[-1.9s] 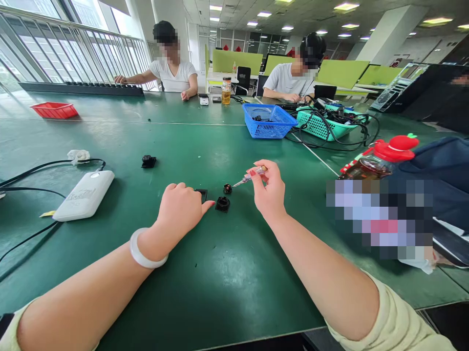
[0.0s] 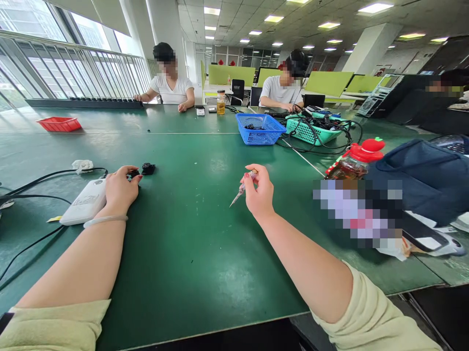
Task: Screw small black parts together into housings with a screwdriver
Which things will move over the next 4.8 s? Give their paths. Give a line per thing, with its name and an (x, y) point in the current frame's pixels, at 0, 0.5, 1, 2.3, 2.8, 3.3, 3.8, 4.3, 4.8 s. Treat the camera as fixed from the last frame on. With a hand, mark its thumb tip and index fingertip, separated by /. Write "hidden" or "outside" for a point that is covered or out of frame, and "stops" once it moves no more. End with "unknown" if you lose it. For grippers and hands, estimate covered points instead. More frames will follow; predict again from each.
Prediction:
clear-handled screwdriver: (244, 187) (243, 189) (243, 190) (243, 191) (243, 191) (241, 190) (246, 185) (238, 188) (228, 195)
flat black square plate: hidden (131, 199) (131, 199) hidden hidden hidden (213, 205) (217, 206) (217, 207)
round black housing: (135, 175) (133, 186) (133, 186) (134, 185) (134, 181) (135, 183) (214, 202) stops
left hand: (140, 176)/(138, 171) (119, 175)/(122, 165) (121, 178)/(126, 176) (137, 189)/(123, 189) (142, 180)/(126, 177) (147, 183)/(131, 179) (213, 205)/(223, 194) (218, 208)/(220, 196) (220, 207)/(221, 202)
right hand: (246, 175)/(245, 170) (245, 175)/(245, 170) (245, 175)/(244, 170) (244, 176)/(243, 171) (244, 176)/(243, 171) (243, 176)/(242, 171) (248, 173)/(249, 168) (242, 179)/(242, 175) (227, 195)/(224, 194)

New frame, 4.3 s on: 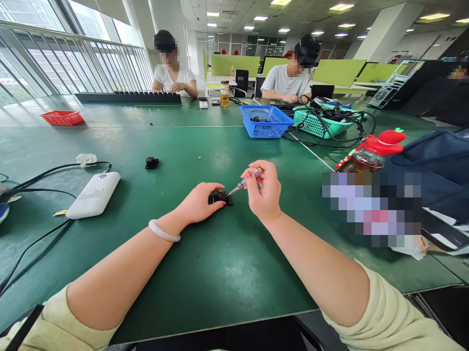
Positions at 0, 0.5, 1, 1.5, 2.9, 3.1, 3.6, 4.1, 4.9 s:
clear-handled screwdriver: (245, 182) (235, 189) (233, 196) (238, 192) (227, 215) (228, 212) (246, 185) (243, 191) (250, 182)
right hand: (250, 173)/(250, 168) (234, 189)/(231, 189) (226, 195)/(227, 200) (228, 186)/(236, 198) (209, 217)/(225, 216) (211, 212)/(225, 214) (247, 168)/(245, 190) (240, 178)/(241, 199) (257, 159)/(250, 183)

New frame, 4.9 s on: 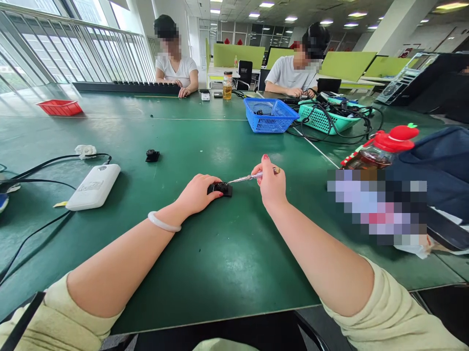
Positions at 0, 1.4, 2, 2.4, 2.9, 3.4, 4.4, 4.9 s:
clear-handled screwdriver: (254, 176) (252, 177) (250, 177) (248, 178) (250, 179) (253, 179) (247, 191) (227, 217)
right hand: (262, 152)/(254, 178) (262, 159)/(258, 175) (259, 162)/(255, 174) (256, 164)/(254, 173) (257, 167)/(256, 174) (260, 159)/(259, 177) (245, 176)/(244, 198) (212, 211)/(227, 214)

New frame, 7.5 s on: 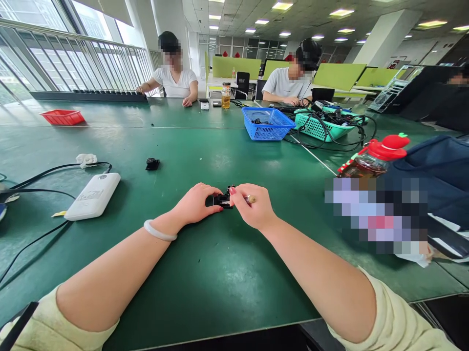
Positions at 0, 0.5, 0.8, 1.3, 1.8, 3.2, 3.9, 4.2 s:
clear-handled screwdriver: (239, 201) (240, 194) (247, 192) (245, 195) (242, 193) (247, 187) stops
round black housing: (218, 199) (218, 196) (219, 196) (219, 197) (218, 196) (195, 188) hidden hidden
left hand: (223, 208)/(222, 197) (222, 206)/(221, 195) (222, 205)/(221, 195) (222, 206)/(221, 195) (221, 204)/(222, 189) (199, 190)/(198, 180) (149, 175)/(142, 167) (140, 168)/(142, 162)
right hand: (230, 189)/(239, 210) (235, 177)/(236, 201) (245, 174)/(244, 200) (241, 175)/(243, 201) (233, 179)/(236, 201) (248, 169)/(245, 192) (243, 173)/(243, 195) (244, 173)/(243, 195)

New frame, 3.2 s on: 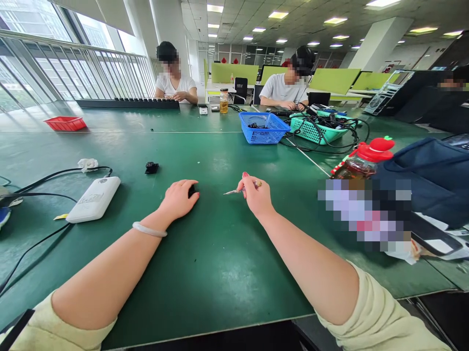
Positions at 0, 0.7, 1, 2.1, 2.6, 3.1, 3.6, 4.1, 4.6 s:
round black housing: (192, 190) hidden hidden (140, 182) stops
left hand: (196, 192)/(195, 183) (148, 178)/(142, 171) (140, 172)/(141, 166) unknown

